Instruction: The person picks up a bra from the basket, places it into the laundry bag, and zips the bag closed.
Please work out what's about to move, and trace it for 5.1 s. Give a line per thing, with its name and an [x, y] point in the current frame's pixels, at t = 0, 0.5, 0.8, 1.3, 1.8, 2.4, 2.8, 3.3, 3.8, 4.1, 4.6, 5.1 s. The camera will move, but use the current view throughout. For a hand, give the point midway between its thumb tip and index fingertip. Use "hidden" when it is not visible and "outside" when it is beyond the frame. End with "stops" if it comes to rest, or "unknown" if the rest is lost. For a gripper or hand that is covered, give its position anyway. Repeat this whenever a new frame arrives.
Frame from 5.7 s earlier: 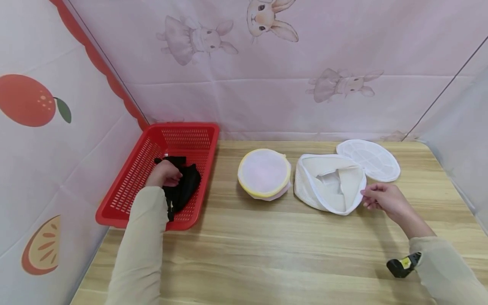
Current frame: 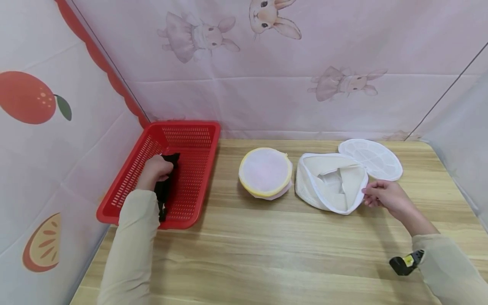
black bra: [165, 182] [163, 177] [163, 177] [167, 176] [171, 173] [177, 168] [178, 162] [182, 156] [192, 148] [205, 144] [230, 139] [262, 135]
left hand: [165, 167] [158, 166] [156, 166] [159, 169] unknown

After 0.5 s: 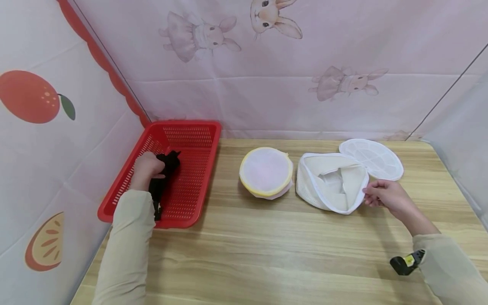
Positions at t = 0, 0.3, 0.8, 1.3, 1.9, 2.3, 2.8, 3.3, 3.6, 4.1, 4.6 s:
black bra: [164, 176] [164, 176] [168, 175] [172, 172] [177, 167] [179, 161] [183, 155] [193, 147] [205, 144] [231, 138] [263, 135]

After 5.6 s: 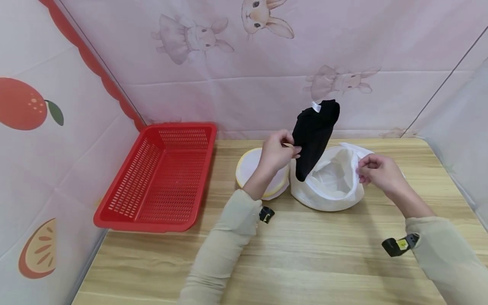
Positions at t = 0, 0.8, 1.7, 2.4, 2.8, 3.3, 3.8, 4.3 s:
black bra: hidden [327, 144] [334, 146] [339, 154] [341, 159] [340, 162] [336, 166] [341, 172]

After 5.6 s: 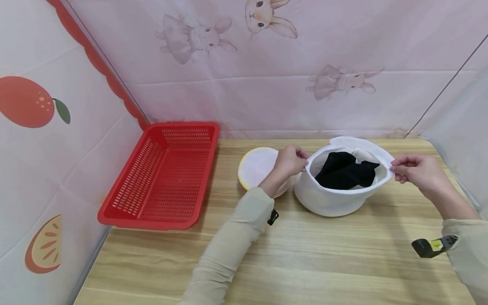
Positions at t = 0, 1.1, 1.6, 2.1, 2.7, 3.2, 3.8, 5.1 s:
black bra: [345, 172] [341, 178] [340, 182] stops
left hand: [304, 162] [307, 163] [308, 164] [309, 165] [311, 164] [311, 165] [307, 166] [294, 167]
right hand: [386, 168] [343, 169] [340, 176] [343, 177] [340, 174] [344, 191] [346, 170] [386, 167]

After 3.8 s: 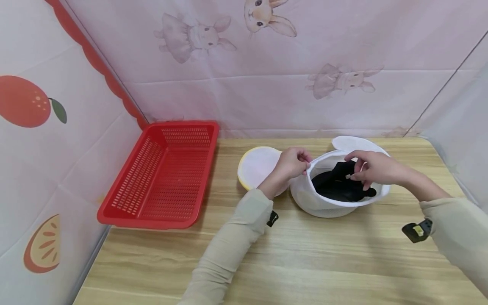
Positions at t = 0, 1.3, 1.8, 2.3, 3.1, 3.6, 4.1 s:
left hand: [307, 165] [294, 166] stops
right hand: [345, 169] [385, 166] [382, 166] [380, 170] [390, 168] unknown

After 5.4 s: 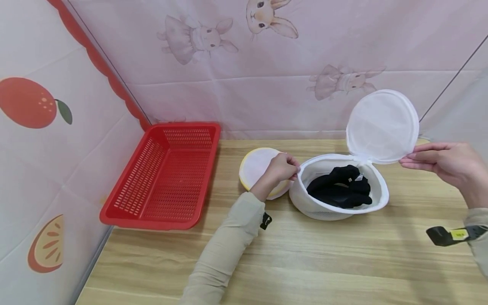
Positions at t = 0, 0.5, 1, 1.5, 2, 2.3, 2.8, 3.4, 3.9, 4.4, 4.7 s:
left hand: [295, 169] [296, 167] [296, 167] [297, 167] [297, 166] [299, 165] [303, 171] [300, 176] stops
right hand: [405, 153] [409, 155] [399, 172] [387, 185] [385, 182] [381, 180] [378, 184] [375, 168] [369, 160] [369, 163] [369, 167]

